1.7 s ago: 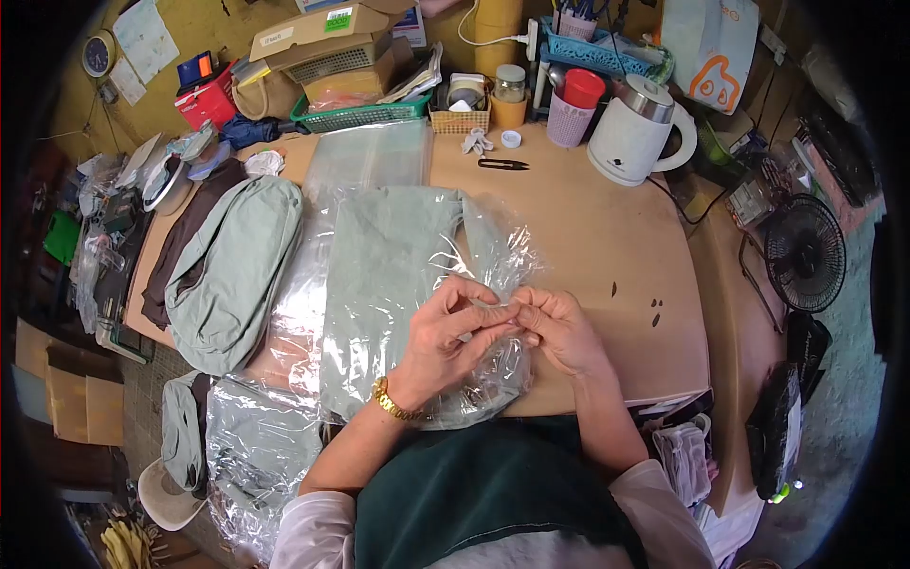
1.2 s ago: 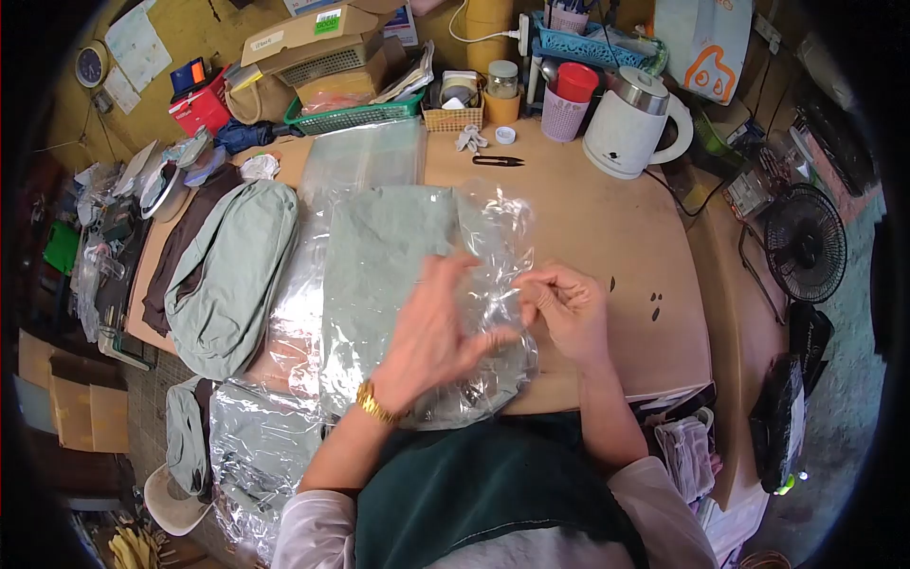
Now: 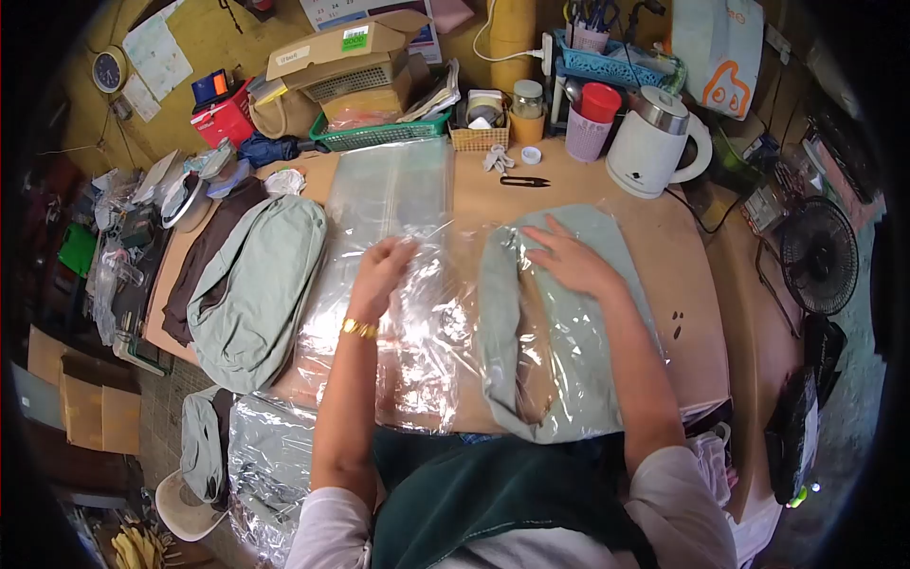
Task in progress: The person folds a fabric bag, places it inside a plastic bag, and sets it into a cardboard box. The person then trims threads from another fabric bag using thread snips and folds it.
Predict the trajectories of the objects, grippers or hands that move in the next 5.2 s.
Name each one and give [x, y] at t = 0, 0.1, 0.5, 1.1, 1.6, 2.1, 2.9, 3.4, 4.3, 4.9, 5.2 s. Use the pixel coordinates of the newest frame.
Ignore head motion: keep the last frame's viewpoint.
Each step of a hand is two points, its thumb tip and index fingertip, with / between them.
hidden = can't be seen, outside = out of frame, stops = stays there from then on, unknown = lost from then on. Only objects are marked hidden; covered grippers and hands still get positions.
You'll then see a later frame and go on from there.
green fabric bag in clear plastic bag: [547, 321] [541, 321] [527, 317] [521, 309] [527, 310] [527, 306] [528, 316] [507, 318] [249, 403] [267, 472] [311, 463]
left hand: [408, 247]/[408, 254] [369, 247]/[377, 253] [392, 337]/[388, 351] [368, 333]/[373, 320] [305, 330]/[300, 317] [462, 316]/[463, 300] [504, 385]/[489, 328] [320, 286]/[293, 272] [171, 469]/[163, 459] [281, 507]/[258, 510] [334, 509]/[311, 511]
right hand: [530, 254]/[525, 229] [541, 258]/[549, 229] [530, 266]/[537, 231] [524, 252]/[534, 218] [523, 254]/[533, 219] [520, 256]/[531, 221] [538, 297]/[545, 248] [543, 375]/[553, 327] [336, 281]/[316, 262] [323, 496]/[286, 464] [350, 462]/[338, 441]

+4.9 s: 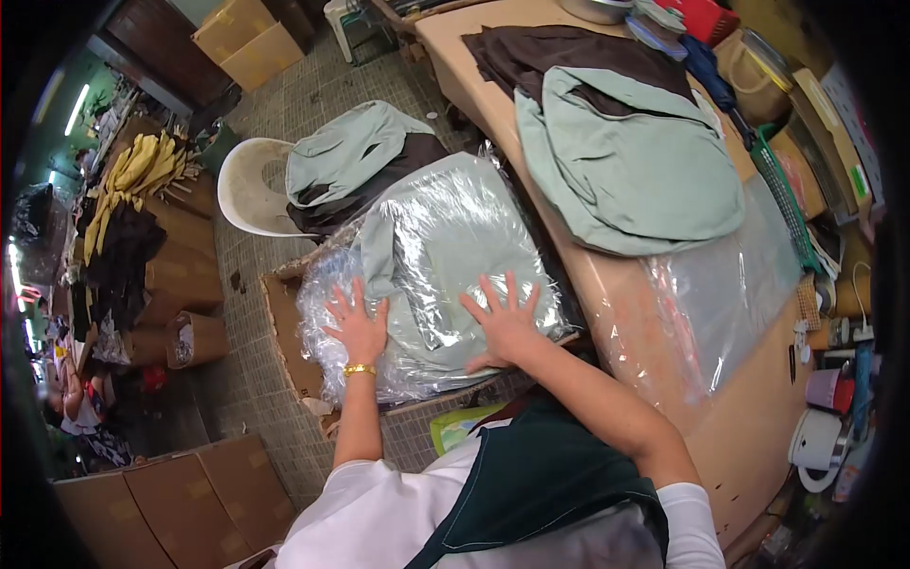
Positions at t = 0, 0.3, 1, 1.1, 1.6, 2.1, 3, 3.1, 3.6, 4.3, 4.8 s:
green fabric bag in clear plastic bag: [434, 277] [440, 287] [442, 286] [445, 291] [479, 312] stops
green fabric bag with brown lining: [626, 142] [626, 142] [626, 142] [626, 142] [626, 142] [631, 157] [710, 402] [709, 401] [712, 403] [722, 432] [716, 416]
black thread snips: [792, 366] [792, 366] [792, 366] [792, 366] [792, 366] [792, 366] [776, 450] [773, 443] [797, 447] [774, 414] [766, 482]
left hand: [386, 304]/[356, 279] [394, 328]/[373, 307] [453, 244]/[435, 210] [444, 257]/[423, 225] [505, 241]/[508, 199] [643, 175]/[616, 171] [704, 406]/[725, 393] [697, 416]/[714, 401] [707, 486]/[735, 469] [673, 354]/[693, 320] [768, 278]/[763, 253]
right hand: [470, 364]/[467, 296] [486, 335]/[492, 305] [499, 402]/[484, 355] [506, 403]/[484, 354] [743, 319]/[747, 285] [781, 360]/[793, 358] [805, 438]/[797, 426] [800, 438]/[793, 428] [797, 475]/[798, 465] [773, 425]/[773, 426] [793, 449]/[790, 454]

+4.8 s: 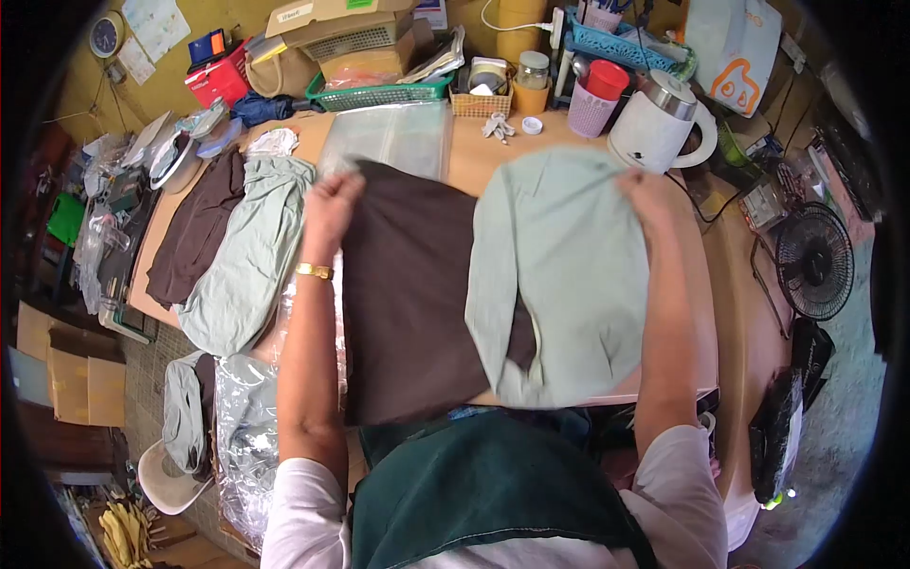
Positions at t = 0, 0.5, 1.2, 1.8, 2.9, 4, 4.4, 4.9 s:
green fabric bag with brown lining: [491, 284] [491, 237] [494, 287] [494, 287] [488, 292] [472, 291] [490, 304] [497, 318]
black thread snips: [627, 235] [702, 263] [508, 223] [514, 228] [469, 263] [425, 207] [479, 242] [477, 262]
left hand: [356, 181]/[345, 171] [312, 314]/[321, 316] [442, 333]/[440, 308] [413, 243]/[412, 252] [435, 252]/[432, 256] [370, 197]/[379, 189] [379, 236]/[384, 208] [386, 231]/[402, 235]
right hand: [617, 179]/[628, 182] [699, 257]/[688, 251] [510, 227]/[512, 221] [514, 234]/[518, 226] [466, 265]/[476, 246] [411, 220]/[424, 213] [467, 248]/[474, 239] [455, 266]/[466, 254]

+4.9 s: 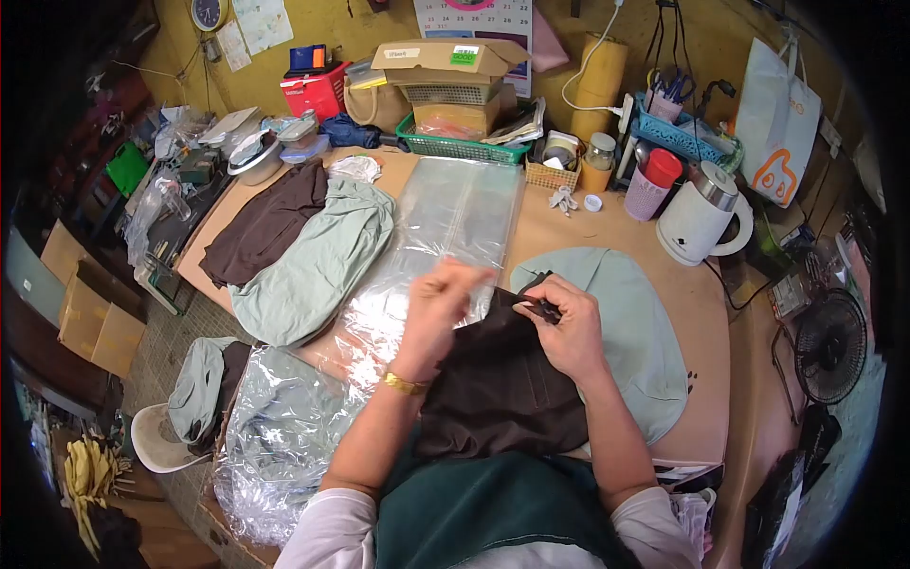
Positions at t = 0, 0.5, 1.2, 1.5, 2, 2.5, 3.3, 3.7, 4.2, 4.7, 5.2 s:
green fabric bag with brown lining: [547, 356] [550, 360] [563, 356] [567, 353] [549, 353] [534, 353] [540, 352] [537, 348] [535, 351] [539, 352] [544, 347]
black thread snips: [542, 307] [538, 321] [529, 320] [543, 318] [573, 297] [572, 293] [574, 306] [560, 305] [515, 306] [546, 288] [568, 280]
left hand: [467, 270]/[478, 276] [500, 299]/[503, 296] [501, 298]/[513, 310] [511, 308]/[511, 321] outside unknown
right hand: [519, 309]/[530, 301] [525, 326]/[532, 315] [530, 330]/[538, 314] [535, 318]/[548, 304] [548, 292]/[552, 309] [547, 290]/[540, 300] [545, 295]/[548, 308] [543, 299]/[558, 283] [528, 317]/[528, 303] [520, 294]/[516, 281] [546, 270]/[546, 285]

